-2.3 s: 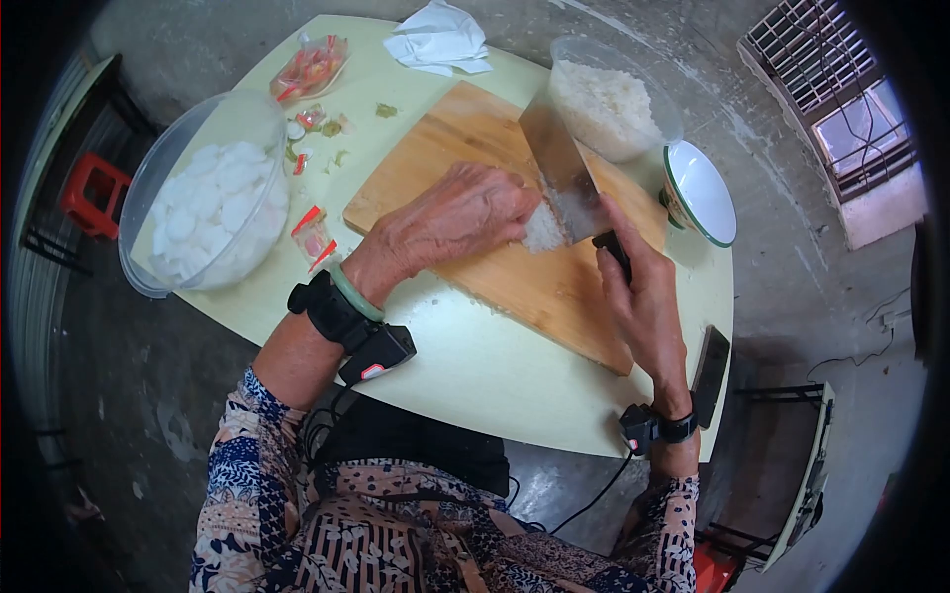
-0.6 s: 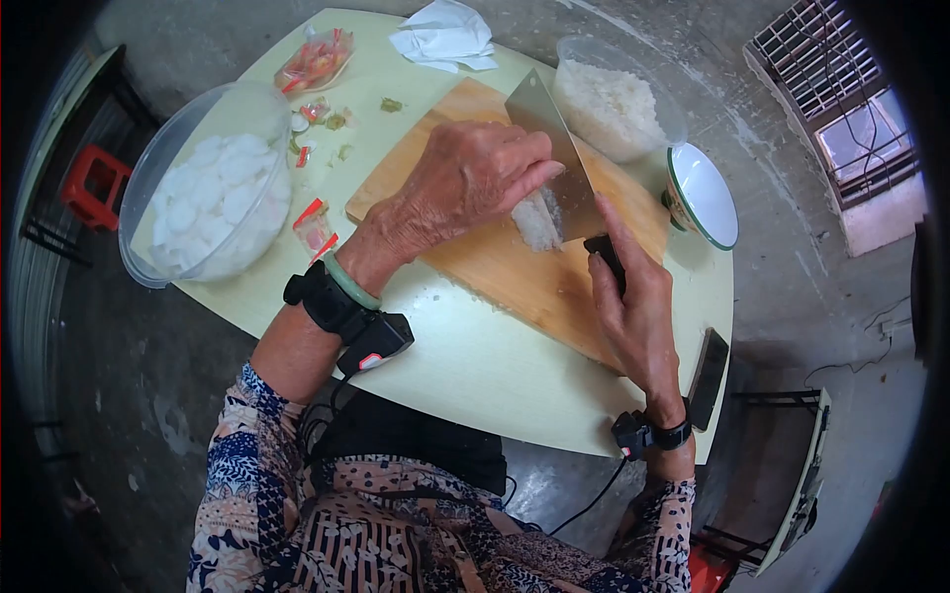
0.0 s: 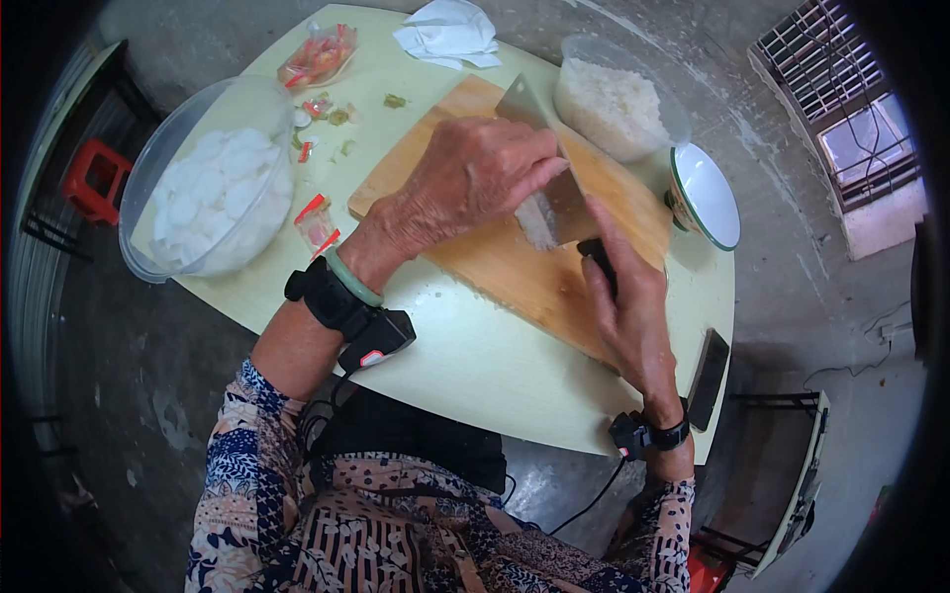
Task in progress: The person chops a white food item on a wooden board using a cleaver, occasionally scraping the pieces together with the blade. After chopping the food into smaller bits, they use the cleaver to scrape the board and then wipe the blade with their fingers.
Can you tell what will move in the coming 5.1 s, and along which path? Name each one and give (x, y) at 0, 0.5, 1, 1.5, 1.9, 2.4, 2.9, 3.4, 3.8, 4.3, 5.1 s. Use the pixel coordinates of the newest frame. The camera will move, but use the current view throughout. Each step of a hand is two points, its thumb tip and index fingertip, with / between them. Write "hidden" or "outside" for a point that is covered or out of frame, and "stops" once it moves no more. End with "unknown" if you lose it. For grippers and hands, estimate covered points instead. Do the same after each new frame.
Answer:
steel cleaver with black handle: (555, 173) (551, 176) (544, 180) (543, 184) (534, 193) (525, 203) (551, 180) (545, 177) (531, 183) (526, 186) (543, 184)
left hand: (554, 165)/(537, 158) (553, 160)/(535, 156) (552, 160)/(534, 156) (550, 149)/(533, 147) (554, 146)/(535, 144) (554, 141)/(536, 140) (500, 186)/(488, 175) (515, 162)/(511, 157) (515, 118)/(511, 112) (520, 108)/(513, 105) (521, 103)/(519, 96)
right hand: (590, 269)/(592, 200) (586, 272)/(586, 202) (582, 277)/(582, 206) (582, 280)/(583, 205) (580, 283)/(578, 206) (573, 289)/(569, 217) (603, 262)/(603, 196) (591, 272)/(591, 203) (580, 281)/(579, 209) (579, 281)/(578, 207) (590, 276)/(591, 213)

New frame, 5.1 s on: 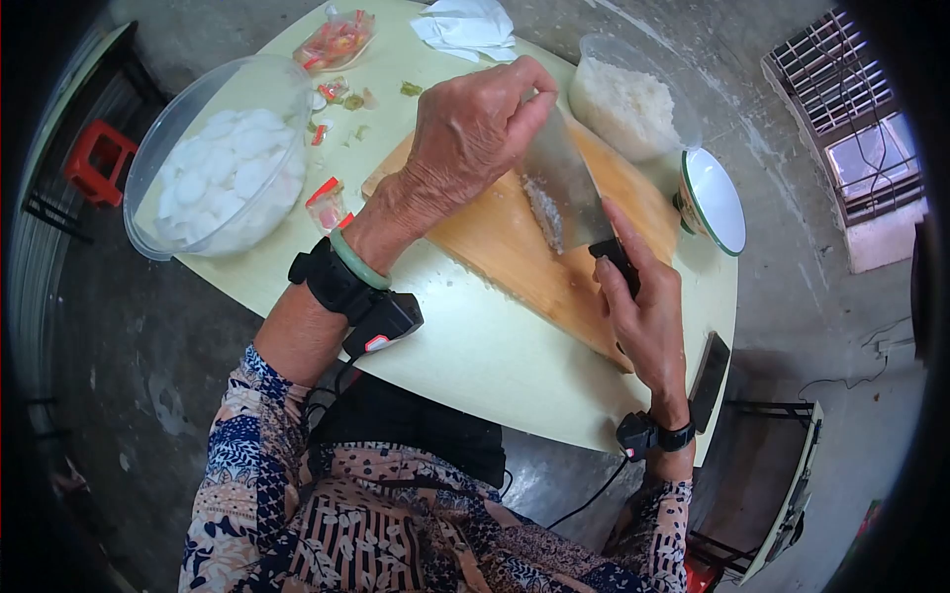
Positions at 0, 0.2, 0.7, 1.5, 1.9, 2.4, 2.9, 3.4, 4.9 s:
steel cleaver with black handle: (563, 178) (560, 177) (550, 179) (532, 199) (572, 176) (565, 181) (611, 166) (616, 201) (601, 198)
small pile of chopped white food: (545, 215) (545, 215) (545, 215) (545, 215) (545, 215) (545, 215) (545, 215) (545, 215) (576, 202)
left hand: (546, 96)/(545, 89) (546, 96)/(546, 88) (547, 96)/(549, 86) (550, 91)/(547, 80) (548, 93)/(546, 80) (550, 96)/(550, 84) (544, 130)/(526, 120) (525, 227)/(541, 178) (557, 172)/(550, 164)
right hand: (604, 272)/(607, 209) (603, 274)/(604, 211) (595, 272)/(597, 205) (583, 284)/(581, 220) (613, 270)/(614, 215) (607, 265)/(608, 200) (646, 240)/(648, 190) (649, 270)/(650, 227) (633, 295)/(645, 235)

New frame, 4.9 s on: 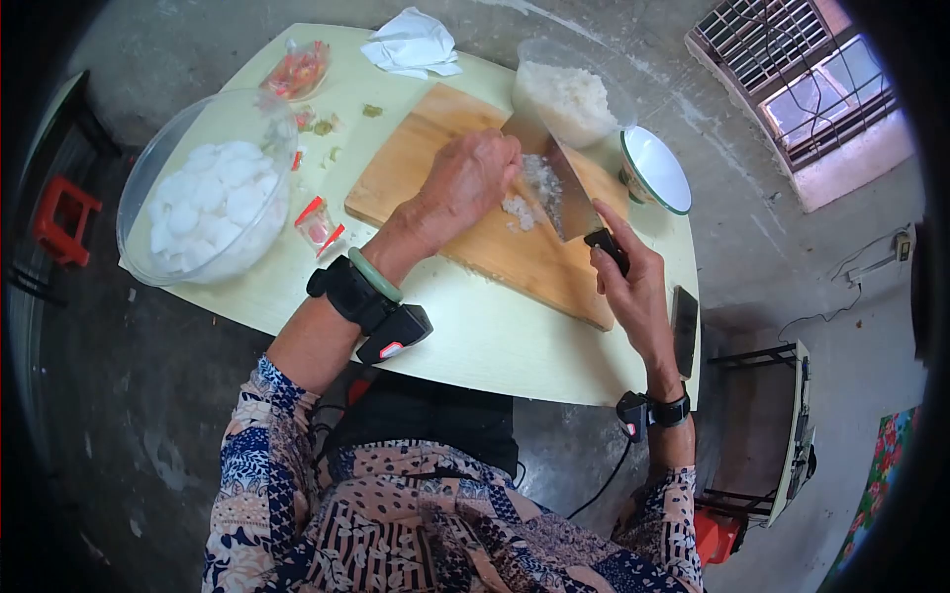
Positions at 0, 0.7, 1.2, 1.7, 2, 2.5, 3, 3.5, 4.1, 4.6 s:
steel cleaver with black handle: (555, 181) (587, 194) (575, 216) (580, 234) (586, 242) (582, 256) (575, 241) (537, 263) (616, 239) (611, 241)
small pile of chopped white food: (534, 185) (574, 181) (556, 205) (542, 202) (510, 200) (510, 200) (519, 218) (515, 205) stops
left hand: (514, 165)/(506, 160) (559, 293)/(601, 240) (541, 269)/(569, 214) (548, 256)/(562, 206) (548, 269)/(556, 211) unknown
right hand: (598, 257)/(598, 205) (615, 259)/(611, 224) (606, 280)/(599, 242) (616, 301)/(607, 257) (622, 308)/(615, 266) (618, 323)/(615, 278) (629, 326)/(621, 284) (612, 321)/(608, 289) (662, 315)/(667, 287) (649, 312)/(651, 281)

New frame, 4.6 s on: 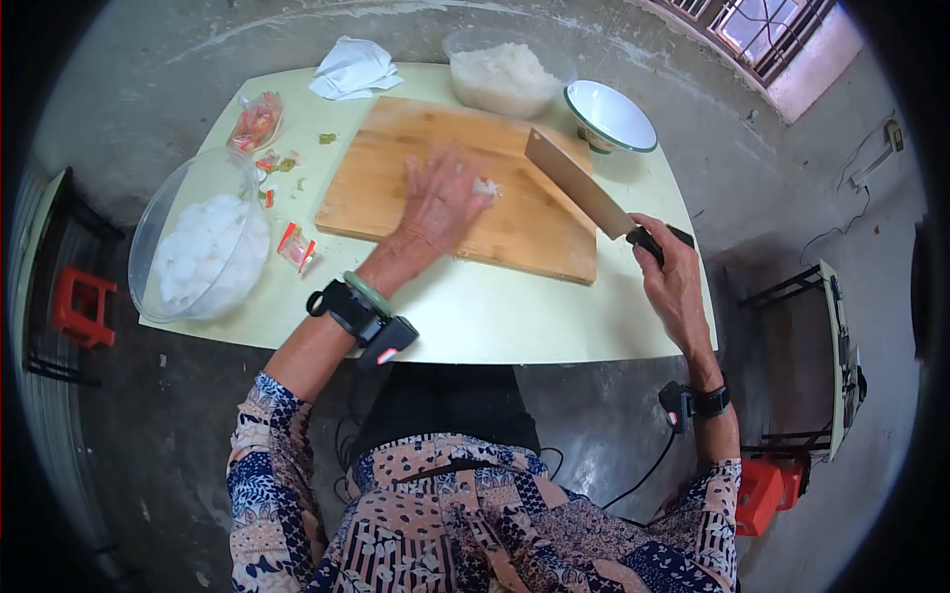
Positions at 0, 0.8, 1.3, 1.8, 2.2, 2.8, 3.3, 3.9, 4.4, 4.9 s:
steel cleaver with black handle: (580, 190) (507, 172) (485, 150) (460, 149) (484, 153) (482, 162) (468, 159) (449, 155) (444, 162) (448, 163)
small pile of chopped white food: (479, 188) (453, 188) (457, 186) (451, 182) stops
left hand: (481, 200)/(477, 171) (418, 200)/(415, 163) (461, 184)/(441, 148) (388, 127)/(388, 123) (381, 124)/(382, 118) (383, 127)/(383, 122) (370, 123)/(375, 118) (334, 118)/(339, 114) stops
right hand: (641, 251)/(635, 218) (552, 254)/(545, 208) (546, 216)/(530, 170) (542, 180)/(526, 158) (557, 167)/(544, 151) (559, 180)/(543, 165) (550, 191)/(509, 148) (534, 187)/(487, 142) (538, 196)/(487, 150) (537, 197)/(494, 150)

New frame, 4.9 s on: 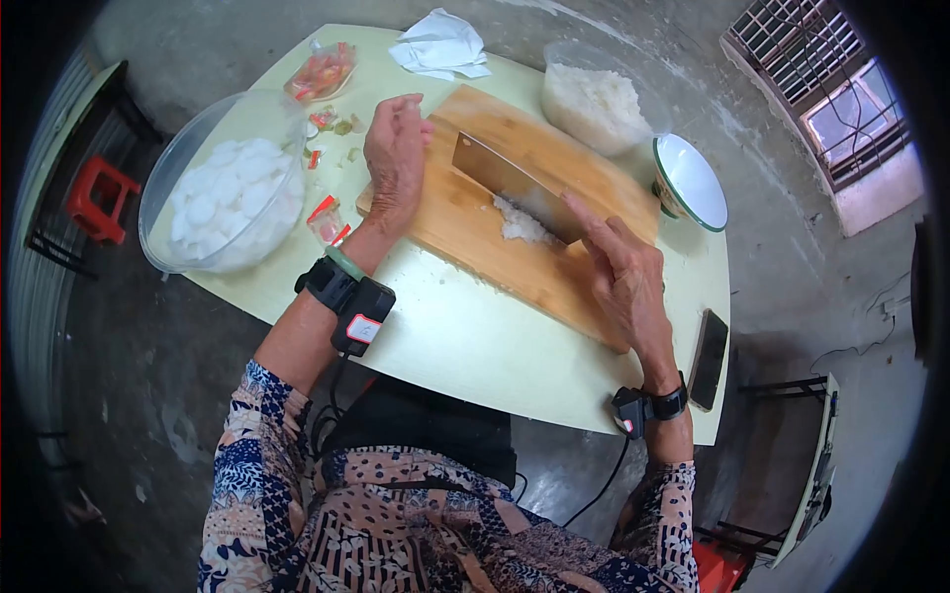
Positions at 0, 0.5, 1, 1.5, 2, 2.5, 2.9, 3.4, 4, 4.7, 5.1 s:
steel cleaver with black handle: (521, 190) (515, 192) (513, 194) (511, 198) (506, 194) (507, 197) (500, 209) (495, 212) (515, 199) (514, 199) (531, 176)
left hand: (412, 103)/(419, 100) (402, 93)/(415, 94) (398, 93)/(412, 90) (392, 91)/(409, 90) (384, 90)/(401, 88) stops
right hand: (601, 254)/(575, 195) (597, 255)/(569, 196) (597, 264)/(567, 203) (598, 266)/(565, 202) (599, 270)/(563, 204) (597, 271)/(561, 209) (594, 274)/(553, 215) (594, 271)/(553, 214) (601, 272)/(562, 208) (603, 263)/(569, 201) (606, 258)/(575, 197)

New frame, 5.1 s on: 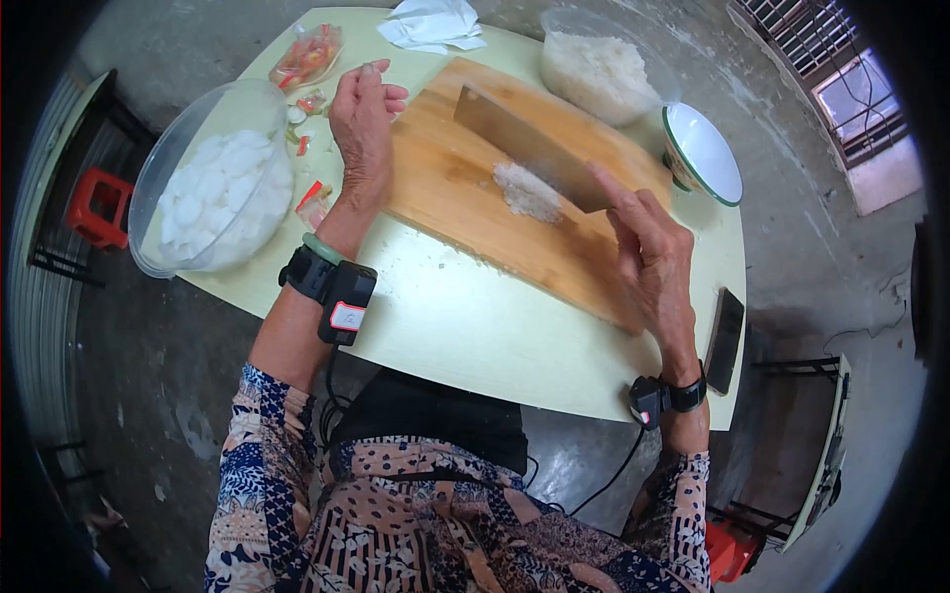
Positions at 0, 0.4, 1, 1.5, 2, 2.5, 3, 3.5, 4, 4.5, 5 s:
steel cleaver with black handle: (536, 150) (543, 139) (533, 149) (529, 156) (522, 168) (512, 170) stops
right hand: (621, 236)/(585, 170) (627, 221)/(601, 157) (623, 231)/(588, 163) (618, 237)/(580, 172) (616, 235)/(576, 178) (608, 234)/(572, 180) (612, 236)/(574, 180) (611, 237)/(572, 183) (608, 237)/(574, 184) (612, 241)/(573, 185) (618, 234)/(582, 179)

